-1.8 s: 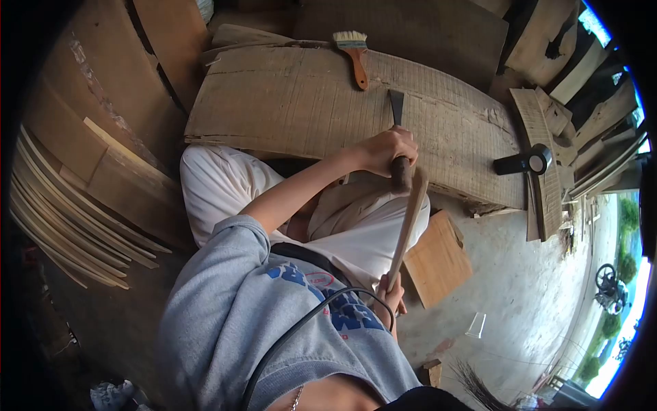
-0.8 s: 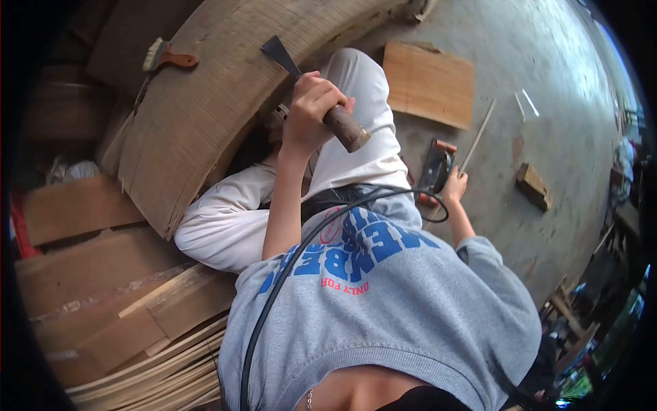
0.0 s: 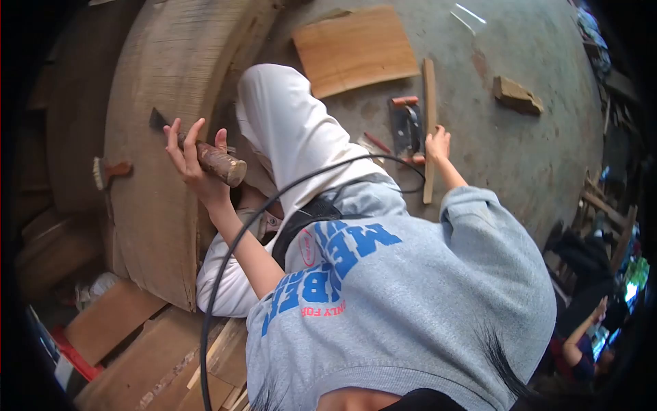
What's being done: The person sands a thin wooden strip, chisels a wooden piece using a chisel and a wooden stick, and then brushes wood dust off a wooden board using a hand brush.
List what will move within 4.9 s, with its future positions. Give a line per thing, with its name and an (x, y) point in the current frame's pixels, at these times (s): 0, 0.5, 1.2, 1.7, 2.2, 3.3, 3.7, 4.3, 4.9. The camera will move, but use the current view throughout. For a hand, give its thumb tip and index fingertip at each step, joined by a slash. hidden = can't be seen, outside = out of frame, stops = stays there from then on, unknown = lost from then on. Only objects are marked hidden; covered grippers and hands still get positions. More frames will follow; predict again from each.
chisel with wooden handle: (197, 150) (154, 132) (154, 128) (160, 133) stops
long wooden stick: (430, 128) (403, 119) (403, 119) (403, 119) hidden hidden hidden hidden hidden
short rough-sawn wooden board: (232, 354) (232, 354) (232, 354) (232, 354) (232, 354) (246, 327) (247, 328) (248, 336) (178, 327)
left hand: (219, 129)/(203, 123) (195, 120)/(163, 111) (192, 117)/(168, 111) (199, 129)/(170, 107) (189, 233)/(149, 240) (267, 346)/(271, 334) (268, 346)/(268, 337) (270, 351)/(270, 344) (175, 368)/(184, 360)
right hand: (430, 134)/(438, 125) outside outside outside (253, 84)/(237, 75) (172, 276)/(170, 279) (234, 342)/(217, 336) (251, 330)/(235, 322) (201, 317)/(195, 304)

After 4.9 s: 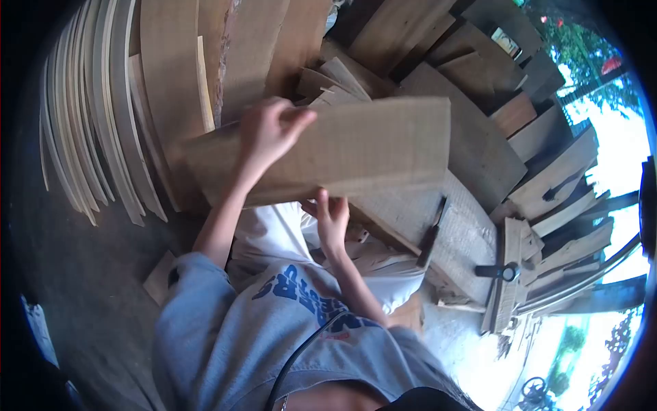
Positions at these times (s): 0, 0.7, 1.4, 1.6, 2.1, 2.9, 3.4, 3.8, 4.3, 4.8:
short rough-sawn wooden board: (323, 150) (310, 176) (315, 180) (316, 179) (318, 175) (353, 170) (379, 165) stops
hand brush with orange handle: (425, 155) (425, 155) (425, 155) (425, 155) (426, 153) (457, 182) (445, 176) (361, 158) (455, 179) (369, 161)
left hand: (311, 116)/(291, 120) (332, 145)/(313, 138) (205, 176)/(200, 183) (220, 181)/(223, 186) (227, 175)/(230, 181) (273, 164)/(259, 156) (322, 152)/(311, 135) (322, 152)/(311, 135) (323, 152)/(312, 134) (314, 150)/(310, 134)
right hand: (322, 191)/(326, 185) (332, 203)/(319, 209) (341, 198)/(331, 203) (339, 198)/(330, 204) (421, 169)/(426, 165) (482, 192)/(475, 192) (444, 168)/(445, 177) (360, 153)/(363, 155) (450, 169)/(452, 181) (367, 150)/(365, 149)

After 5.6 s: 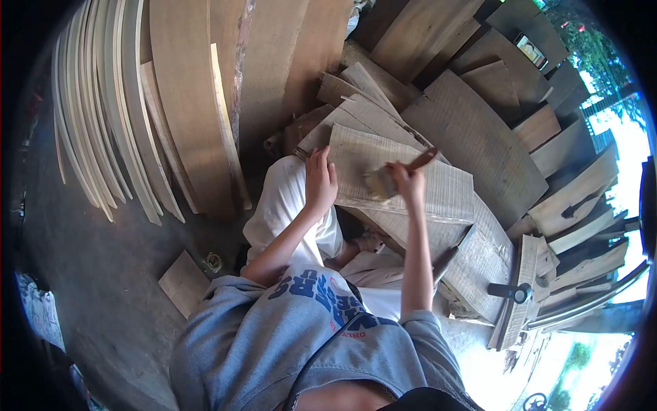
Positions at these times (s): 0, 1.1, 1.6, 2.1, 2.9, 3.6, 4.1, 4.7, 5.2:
hand brush with orange handle: (399, 174) (405, 171) (406, 171) (406, 172) (396, 181) (395, 168) (473, 200) (438, 185) (423, 174)
left hand: (332, 165)/(328, 148) outside/(437, 384) outside/(431, 387) outside/(428, 389) outside/(436, 385) (342, 164)/(342, 143) (342, 163)/(342, 144) (342, 164)/(342, 143) (349, 174)/(354, 161)
right hand: (399, 163)/(395, 166) (402, 168)/(407, 167) (404, 165)/(409, 177) (403, 165)/(408, 176) (391, 170)/(389, 175) (392, 164)/(396, 170) (466, 189)/(466, 190) (430, 177)/(426, 175) (423, 175)/(423, 175)

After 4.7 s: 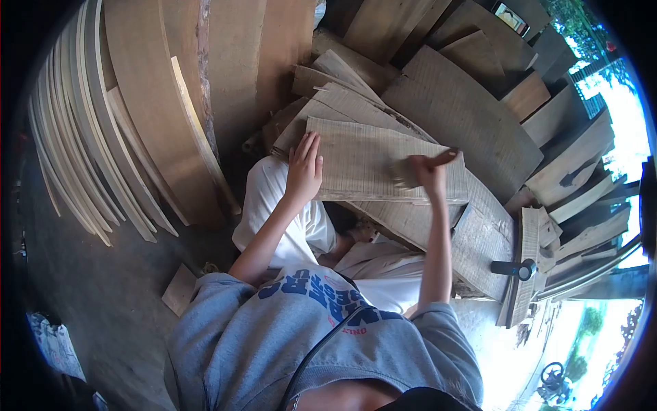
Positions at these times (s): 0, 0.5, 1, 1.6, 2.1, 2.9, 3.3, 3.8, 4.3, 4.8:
short rough-sawn wooden board: (385, 163) (385, 163) (376, 208) (376, 208) (376, 208) (376, 208) (376, 208) (376, 208) (376, 208) (388, 166)
hand brush with orange handle: (425, 167) (407, 157) (397, 185) (395, 186) (390, 190) (380, 197) (380, 197) (380, 197) (380, 197) (384, 187)
left hand: (320, 158)/(317, 137) (327, 168)/(331, 154) (349, 300)/(350, 292) (348, 301)/(349, 293) (332, 306)/(324, 278) (316, 327)/(333, 305) (287, 329)/(318, 304) (327, 340)/(325, 303) (342, 295)/(341, 282) (317, 159)/(317, 144)
right hand: (416, 159)/(412, 158) (408, 158)/(409, 158) (388, 187)/(397, 163) (388, 186)/(396, 163) (390, 250)/(402, 231) (369, 342)/(368, 328) (368, 348)/(368, 339) (369, 343)/(368, 336) (384, 295)/(381, 294) (360, 209)/(374, 180)

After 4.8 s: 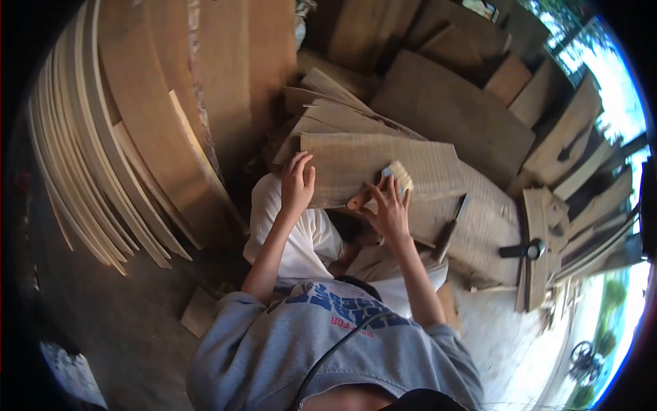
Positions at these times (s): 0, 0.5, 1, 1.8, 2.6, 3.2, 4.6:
hand brush with orange handle: (380, 188) (347, 182) (399, 168) (390, 165) (400, 166) (469, 173) (410, 149)
right hand: (360, 212)/(369, 182) (345, 178)/(344, 179) (391, 160)/(396, 168) (388, 164)/(392, 168) (397, 166)/(401, 163) (462, 161)/(464, 166) (409, 140)/(408, 139)

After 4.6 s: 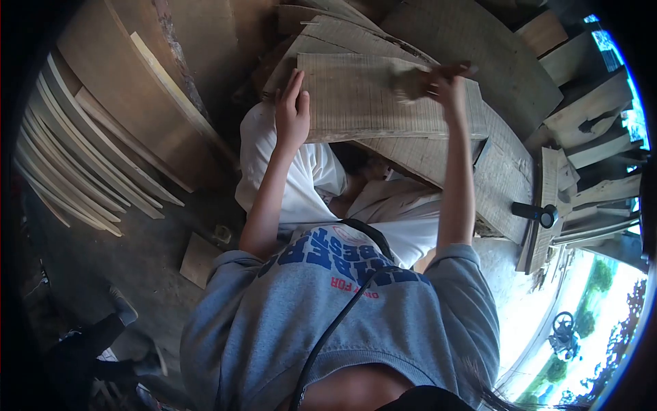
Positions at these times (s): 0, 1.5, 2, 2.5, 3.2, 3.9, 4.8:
hand brush with orange handle: (431, 80) (374, 68) (441, 69) (474, 82) (445, 79) (445, 87) (493, 88)
right hand: (432, 70)/(431, 68) (369, 58)/(372, 60) (442, 63)/(444, 67) (472, 70)/(473, 75) (447, 71)/(445, 69) (442, 82)/(443, 82) (486, 78)/(489, 83)

